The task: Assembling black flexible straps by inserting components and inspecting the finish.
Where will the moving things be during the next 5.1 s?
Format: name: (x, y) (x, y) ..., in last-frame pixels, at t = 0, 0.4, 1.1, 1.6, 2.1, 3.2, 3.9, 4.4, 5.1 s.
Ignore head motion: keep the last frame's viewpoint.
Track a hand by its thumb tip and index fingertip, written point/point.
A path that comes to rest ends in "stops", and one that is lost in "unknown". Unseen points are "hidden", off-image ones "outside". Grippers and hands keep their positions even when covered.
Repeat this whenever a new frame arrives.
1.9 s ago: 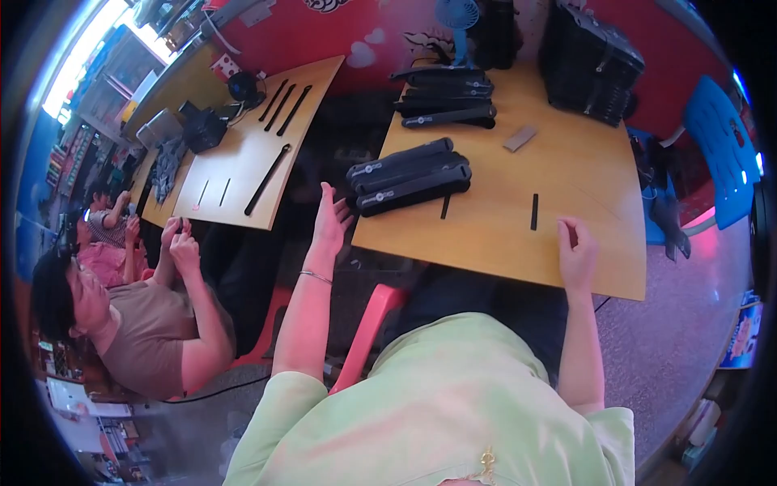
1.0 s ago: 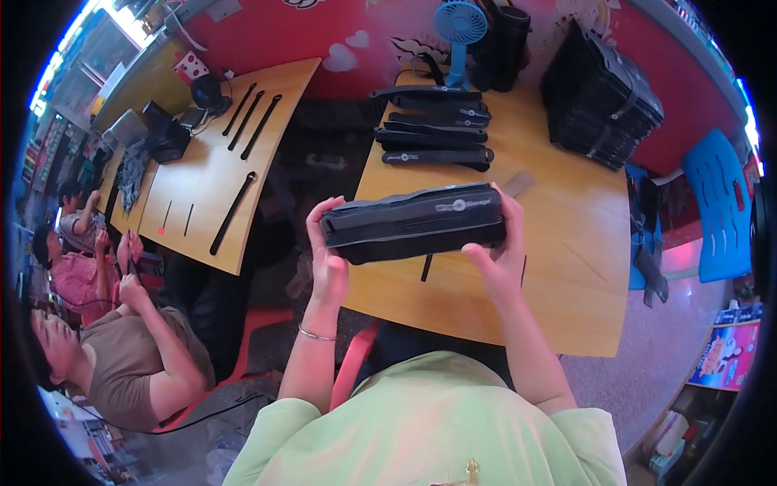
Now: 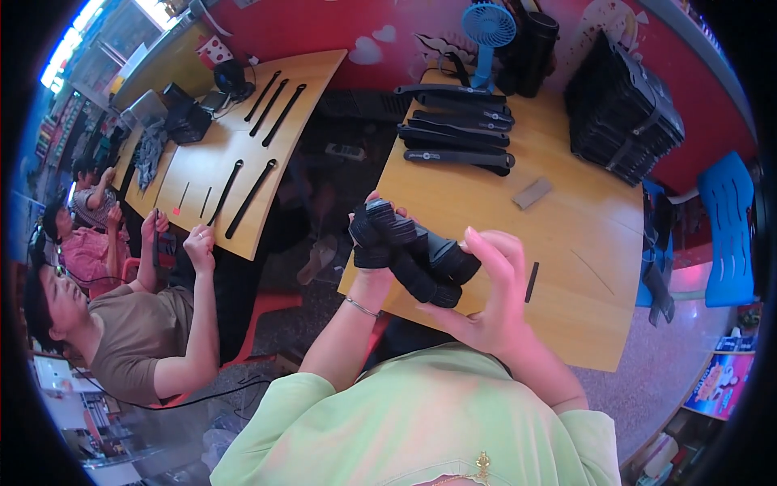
large bundle of black straps: (410, 254) (406, 254) (411, 250) (409, 252) (409, 244) (423, 192) (423, 192) (451, 196) (427, 205)
left hand: (361, 207)/(386, 191) (355, 207)/(379, 190) (354, 206)/(380, 186) (349, 212)/(375, 186) (359, 214)/(379, 190) (627, 290)/(629, 240) (604, 165)/(600, 121) (455, 218)/(461, 150) (608, 390)/(574, 327)
right hand: (425, 299)/(473, 230) (422, 301)/(470, 231) (409, 316)/(478, 224) (415, 295)/(470, 202) (425, 277)/(447, 206) (566, 176)/(554, 170) (645, 212)/(643, 186) (651, 318)/(660, 292) (580, 293)/(578, 289)

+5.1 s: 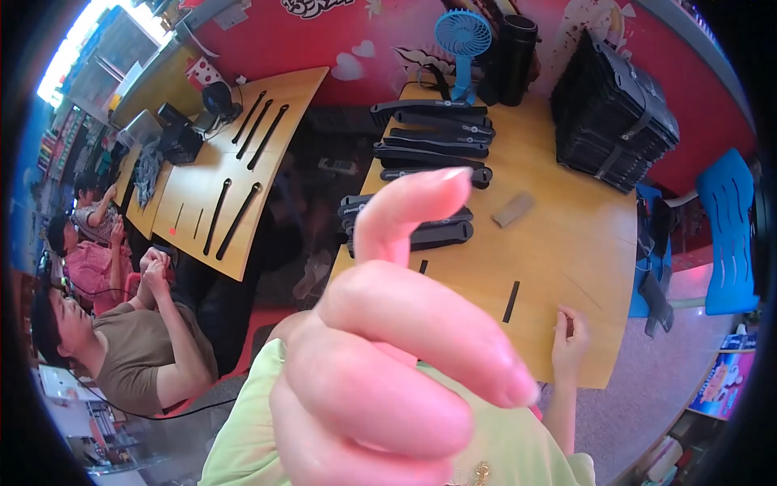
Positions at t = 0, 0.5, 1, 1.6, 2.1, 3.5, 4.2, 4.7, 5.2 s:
left hand: (472, 478)/(440, 410) (467, 432)/(443, 375) (502, 384)/(481, 342) (452, 149)/(444, 142) (465, 208)/(468, 172) (491, 211)/(501, 170) (494, 179)/(489, 135) (493, 157)/(471, 115) (493, 158)/(470, 115)

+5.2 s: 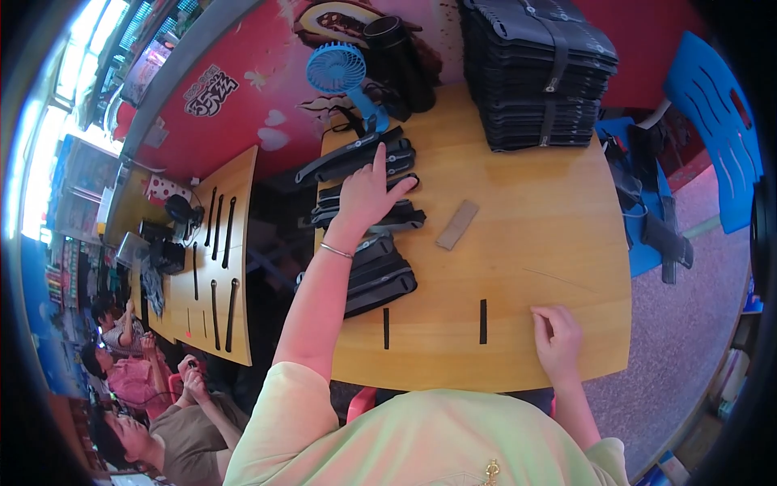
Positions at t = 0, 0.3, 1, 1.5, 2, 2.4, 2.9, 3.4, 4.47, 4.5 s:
large bundle of black straps: (370, 277) (370, 277) (367, 283) (370, 283) (355, 272) (359, 164) stops
thin stack of black straps: (387, 230) (387, 230) (387, 230) (387, 230) (387, 230) (387, 230) (387, 230) (377, 250) (372, 329) (364, 334)
small brown cardboard piece: (456, 225) (456, 225) (456, 225) (456, 225) (456, 225) (456, 225) (456, 225) (456, 225) (463, 219) (457, 209)
left hand: (418, 181)/(382, 145) (409, 163)/(381, 130) (362, 320)/(349, 246) (350, 313)/(350, 261) (334, 300)/(335, 249) (339, 197)/(337, 143) (387, 246)/(380, 226) (363, 266)/(352, 258) (375, 343)/(363, 335) (369, 349)/(357, 341)

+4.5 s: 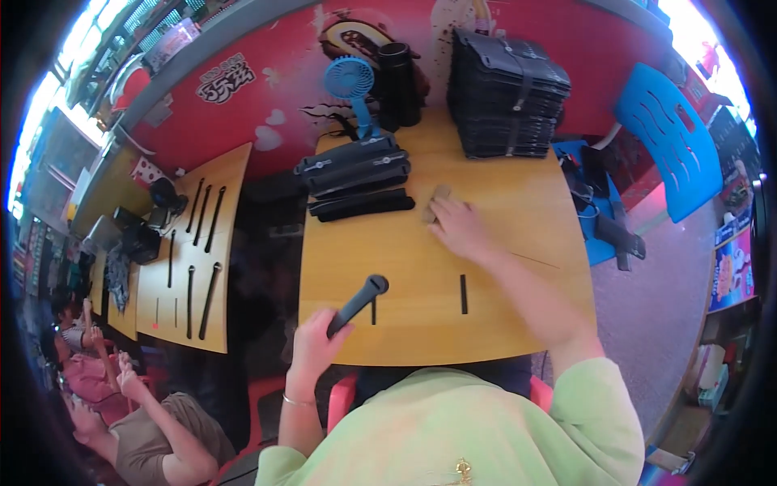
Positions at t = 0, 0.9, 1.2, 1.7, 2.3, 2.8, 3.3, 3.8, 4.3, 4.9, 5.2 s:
thin stack of black straps: (353, 306) (434, 314) (421, 326) (409, 323) (409, 293) (503, 253) (324, 309) (277, 304) (276, 317) (275, 335) (292, 366)
small brown cardboard piece: (436, 203) (425, 152) stops
thin brass rod: (534, 260) (509, 273) (500, 277) hidden hidden hidden hidden hidden (368, 325) (378, 323) hidden
left hand: (357, 323)/(345, 316) (420, 325)/(412, 313) (413, 333)/(405, 322) (404, 330)/(395, 316) (381, 323)/(368, 303) (406, 332)/(399, 301) (386, 316)/(386, 289) (327, 312)/(330, 280) (342, 318)/(338, 298) (360, 321)/(340, 305) (370, 319)/(344, 309)
right hand: (438, 223)/(439, 200) (527, 275)/(527, 257) (523, 283)/(517, 265) (483, 298)/(469, 282) (484, 292)/(476, 285) (518, 287)/(506, 273) (467, 291)/(452, 298) (432, 309)/(418, 297) (381, 328)/(364, 310) (387, 326)/(372, 308) (384, 322)/(375, 304)

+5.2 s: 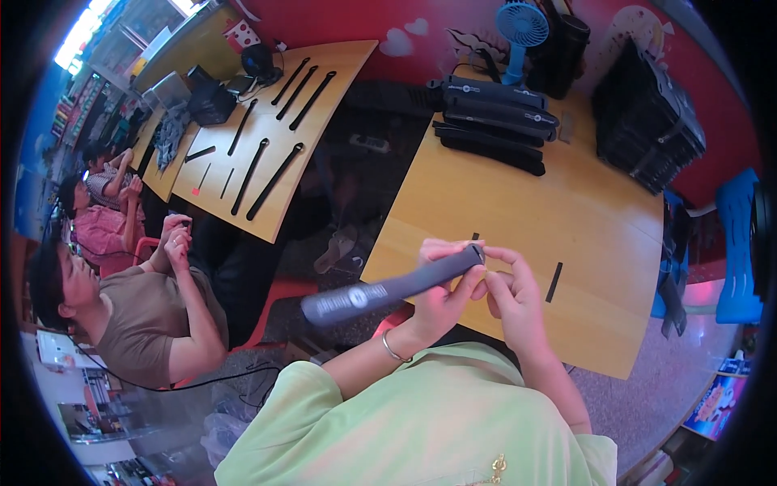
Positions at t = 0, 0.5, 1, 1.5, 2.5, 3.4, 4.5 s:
thin stack of black straps: (396, 289) (388, 233) (412, 212) (425, 214) (488, 225) (438, 250) (442, 215)
single black strap with logo: hidden hidden hidden hidden (505, 237) (689, 246) (590, 197)
left hand: (481, 266)/(462, 244) (477, 258)/(453, 223) (491, 264)/(475, 216) (492, 281)/(485, 234) (495, 271)/(502, 254) (418, 291)/(428, 289) (441, 243)/(465, 225)
right hand: (490, 274)/(488, 251) (490, 268)/(485, 243) (502, 263)/(499, 243) (520, 264)/(511, 248) (536, 309)/(559, 263) (710, 252)/(709, 250) (580, 242)/(588, 222)

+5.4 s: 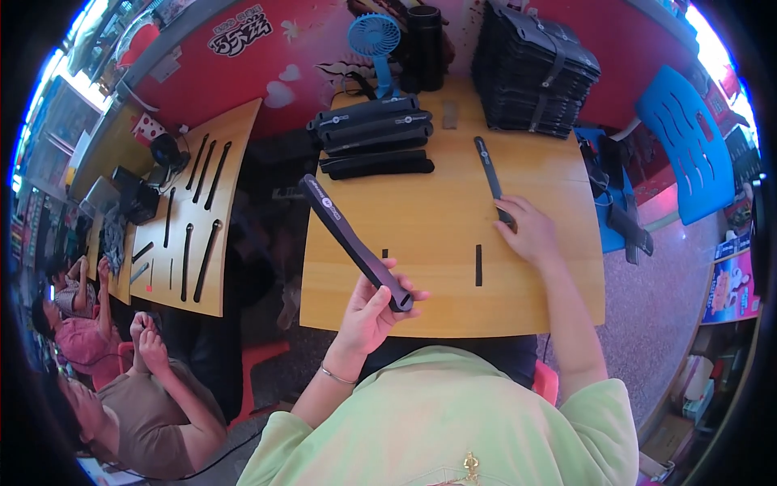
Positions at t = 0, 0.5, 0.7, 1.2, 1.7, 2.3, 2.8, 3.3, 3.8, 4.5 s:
thin stack of black straps: (356, 247) (357, 252) (353, 253) (374, 250) (353, 255) (345, 260) (334, 270) (320, 277) (317, 277) (320, 271)
single black strap with logo: (492, 179) (488, 169) (512, 187) (566, 189) (559, 196) stops
thin brass rod: hidden hidden hidden hidden (435, 294) (435, 290) (423, 284) (405, 286) (401, 286) (397, 282)
left hand: (386, 284)/(396, 257) (388, 292)/(394, 258) (386, 293)/(391, 259) (410, 295)/(411, 256) (410, 278)/(405, 254) (414, 279)/(400, 255) (410, 277)/(391, 255) (392, 278)/(373, 260) (387, 280)/(371, 262) (382, 276)/(367, 258)
right hand: (503, 222)/(504, 202) (495, 204)/(496, 189) (517, 222)/(519, 206) (567, 218)/(571, 205) (448, 300)/(437, 269) (444, 295)/(431, 266) (432, 287)/(420, 265) (411, 290)/(401, 271) (405, 289)/(395, 273) (402, 283)/(390, 267)

